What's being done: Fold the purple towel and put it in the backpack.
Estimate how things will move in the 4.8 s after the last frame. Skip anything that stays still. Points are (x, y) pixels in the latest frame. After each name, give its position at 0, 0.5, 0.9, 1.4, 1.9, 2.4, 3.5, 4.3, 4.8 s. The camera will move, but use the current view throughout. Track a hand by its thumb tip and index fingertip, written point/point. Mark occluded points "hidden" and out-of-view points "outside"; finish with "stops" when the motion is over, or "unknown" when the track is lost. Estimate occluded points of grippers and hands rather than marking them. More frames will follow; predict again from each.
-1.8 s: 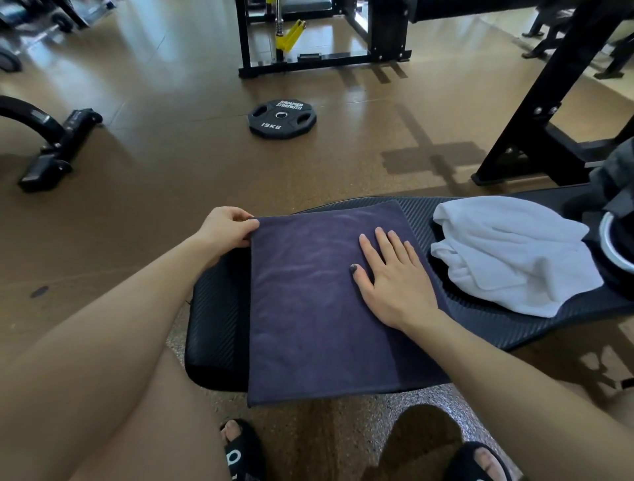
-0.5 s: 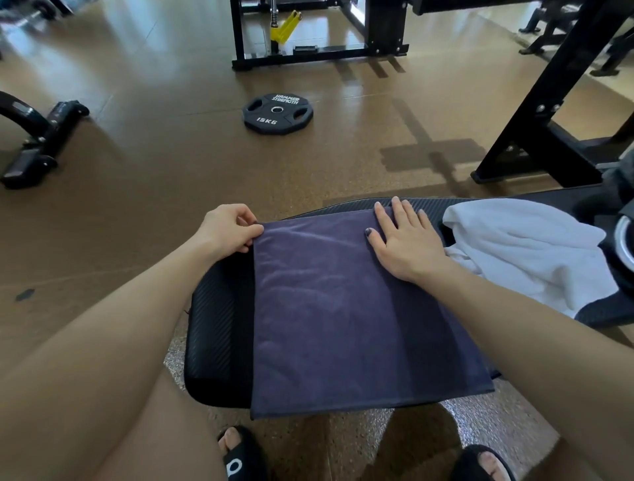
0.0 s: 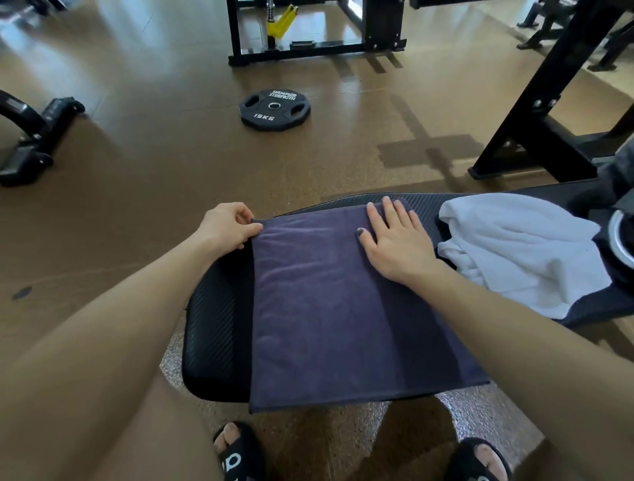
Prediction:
purple towel: (349, 303) (344, 301) (342, 300) (346, 299) (349, 302) (351, 301) (349, 259) (343, 249) (341, 247)
left hand: (261, 224)/(252, 225) (261, 223)/(253, 225) (271, 226)/(250, 207) (317, 282)/(297, 239) (315, 282)/(295, 238) (289, 419)/(304, 388) (252, 240)/(260, 237) (264, 228)/(270, 225) (266, 224)/(268, 224)
right hand: (363, 227)/(373, 202) (310, 290)/(309, 252) (358, 283)/(356, 246) (366, 239)/(374, 210) (387, 235)/(393, 202) (458, 409)/(437, 351) (429, 204)/(426, 220) (414, 200)/(416, 207) (405, 198)/(412, 206)

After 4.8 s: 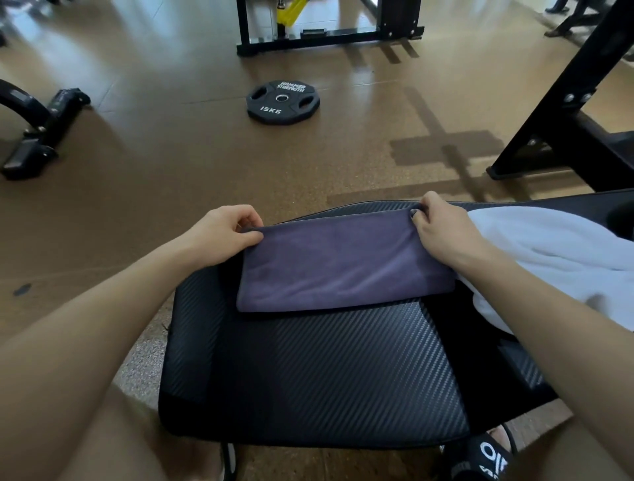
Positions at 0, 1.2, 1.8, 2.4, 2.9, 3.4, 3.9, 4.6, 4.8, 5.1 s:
purple towel: (342, 262) (343, 259) (331, 286) (312, 318) (313, 325) (306, 355) (302, 344) stops
left hand: (259, 234)/(262, 234) (283, 235)/(271, 211) (261, 320)/(278, 312) (385, 446)/(364, 402) (357, 431)/(352, 423) (323, 402)/(310, 328) (281, 346)/(260, 293) (313, 480)/(319, 469) (296, 466)/(295, 459) (267, 436)/(285, 422)
right hand: (416, 208)/(425, 217) (421, 230)/(442, 222) (410, 300)/(427, 285) (403, 317)/(420, 290) (400, 347)/(409, 329) (346, 437)/(327, 347) (362, 456)/(324, 357) (358, 449)/(326, 363) (364, 444)/(326, 366) (370, 403)/(347, 384)

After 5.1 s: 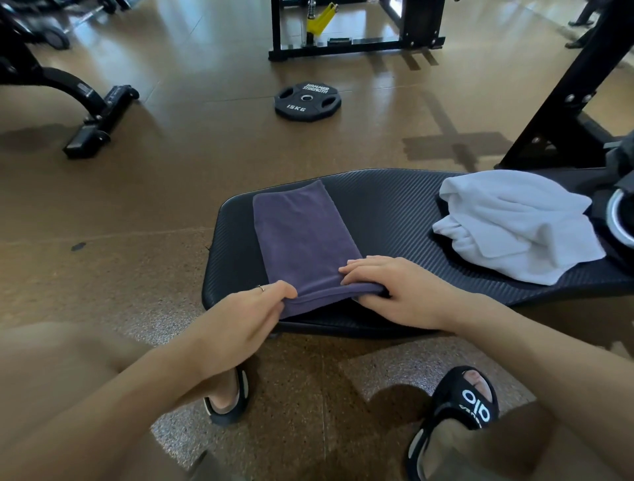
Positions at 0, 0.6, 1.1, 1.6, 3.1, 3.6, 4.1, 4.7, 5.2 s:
purple towel: (309, 250) (307, 247) (307, 245) (307, 244) (302, 242) (299, 236) (300, 226) stops
left hand: (281, 302)/(295, 299) (273, 268)/(288, 269) (298, 276)/(294, 274) (293, 270)/(289, 274) (287, 264)/(285, 263) (297, 294)/(295, 268) (271, 236)/(272, 234) (272, 235)/(268, 225) (276, 260)/(277, 236)
right hand: (358, 295)/(343, 284) (344, 248)/(363, 272) (347, 253)/(367, 257) (355, 241)/(367, 252) (329, 292)/(324, 272) (330, 261)/(322, 248) (335, 220)/(339, 209) (340, 232)/(330, 225) (342, 237)/(333, 224)

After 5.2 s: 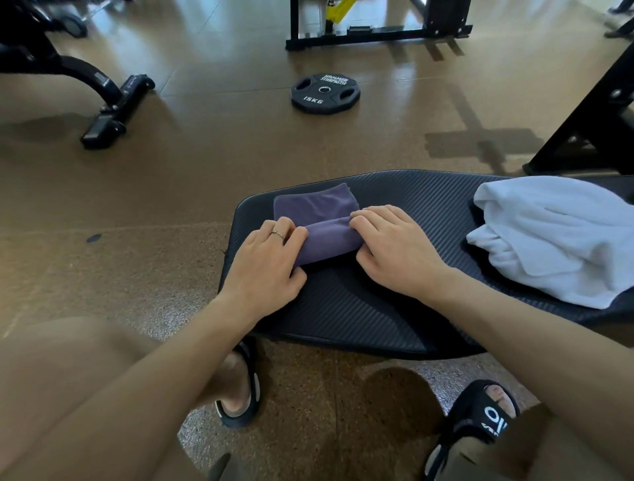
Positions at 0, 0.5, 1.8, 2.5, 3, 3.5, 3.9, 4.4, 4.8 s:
purple towel: (321, 228) (323, 257) (365, 320) (418, 355) (632, 281) outside outside outside outside
left hand: (296, 269)/(297, 242) (281, 252)/(289, 243) (362, 324)/(342, 301) (417, 354)/(397, 340) (594, 262)/(603, 251) outside outside outside outside
right hand: (367, 246)/(358, 231) (363, 248)/(357, 241) (393, 316)/(383, 302) (459, 354)/(439, 340) outside outside outside outside outside

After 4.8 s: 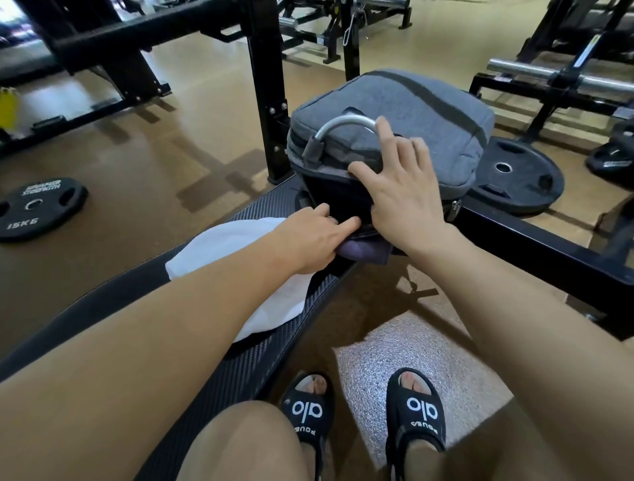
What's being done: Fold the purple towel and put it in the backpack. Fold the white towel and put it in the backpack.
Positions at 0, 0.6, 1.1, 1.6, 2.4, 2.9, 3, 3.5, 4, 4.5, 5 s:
purple towel: (361, 247) (361, 246) (387, 178) hidden hidden hidden hidden hidden hidden hidden hidden
left hand: (339, 237)/(356, 211) (334, 240)/(349, 225) (355, 163)/(364, 153) (360, 168)/(366, 135) (375, 198)/(365, 171) (378, 204)/(369, 170) (378, 207)/(370, 170) (367, 215)/(376, 189) (376, 217)/(388, 191) (379, 203)/(380, 166) (328, 225)/(328, 205)
right hand: (383, 194)/(368, 170) (416, 111)/(403, 98) (412, 108)/(390, 95) (407, 109)/(386, 92) (399, 140)/(375, 120) (401, 136)/(374, 116) (401, 136)/(374, 116) (400, 139)/(372, 117) (399, 140)/(371, 120) (397, 143)/(370, 122) (380, 182)/(359, 155)

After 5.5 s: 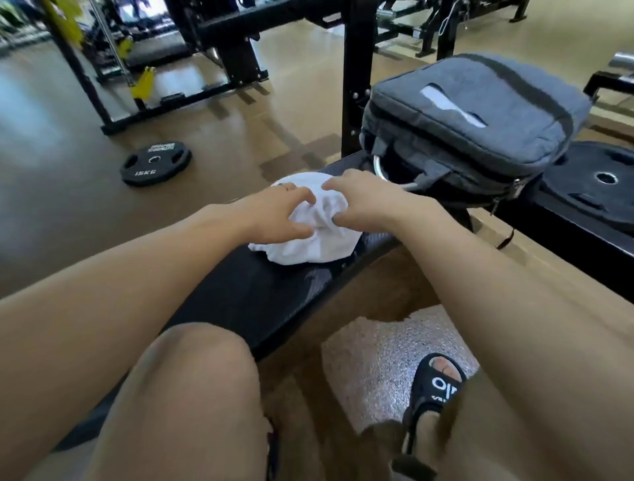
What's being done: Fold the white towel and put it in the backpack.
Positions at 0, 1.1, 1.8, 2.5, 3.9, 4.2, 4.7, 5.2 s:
white towel: (312, 226) (281, 218) (248, 224) (253, 203) (177, 325) (174, 324) (162, 312) (147, 280)
left hand: (310, 228)/(312, 203) (227, 181)/(218, 188) (237, 186)/(226, 179) (150, 147)/(161, 147) (143, 240)/(114, 243) (79, 252)/(92, 248) (79, 303)/(66, 310) (27, 284)/(38, 294)
right hand: (338, 212)/(325, 187) (286, 191)/(288, 180) (250, 201)/(247, 177) (280, 139)/(277, 138) (159, 221)/(136, 206) (172, 229)/(148, 228) (143, 176)/(169, 183) (165, 129)/(172, 132)

